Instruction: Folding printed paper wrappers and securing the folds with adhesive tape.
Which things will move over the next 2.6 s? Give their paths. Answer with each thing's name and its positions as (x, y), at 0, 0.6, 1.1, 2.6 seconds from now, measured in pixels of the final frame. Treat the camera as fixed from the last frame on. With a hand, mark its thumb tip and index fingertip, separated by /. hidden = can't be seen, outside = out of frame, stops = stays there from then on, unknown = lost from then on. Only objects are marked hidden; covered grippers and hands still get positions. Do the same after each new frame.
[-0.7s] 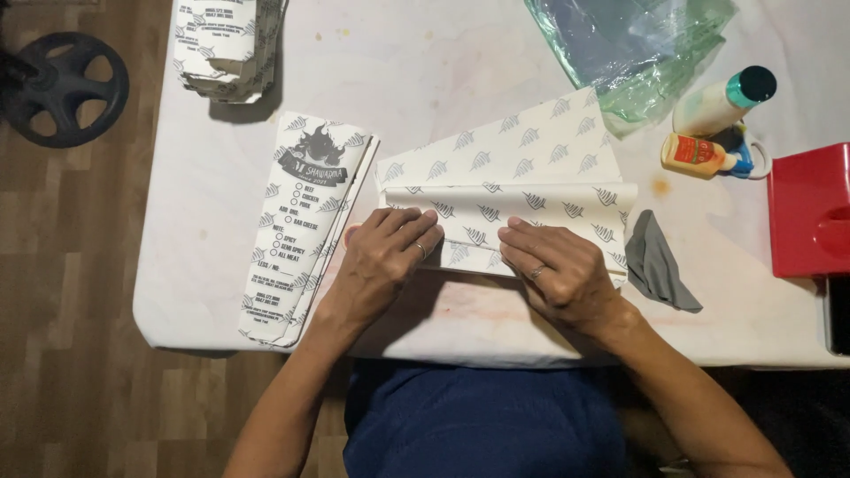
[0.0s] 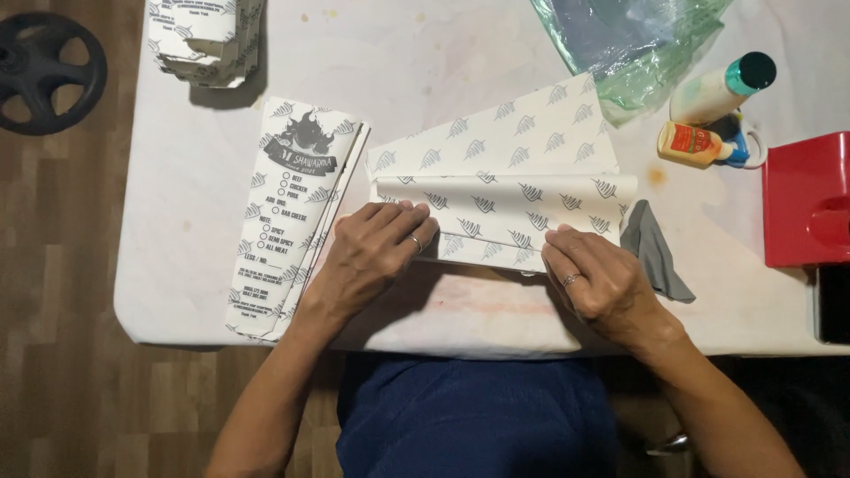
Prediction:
left hand: (423, 226)/(432, 223) (449, 245)/(455, 235) (510, 300)/(512, 231) (424, 239)/(433, 230)
right hand: (544, 246)/(545, 248) (553, 252)/(556, 250) (551, 283)/(553, 255) (577, 254)/(567, 253)

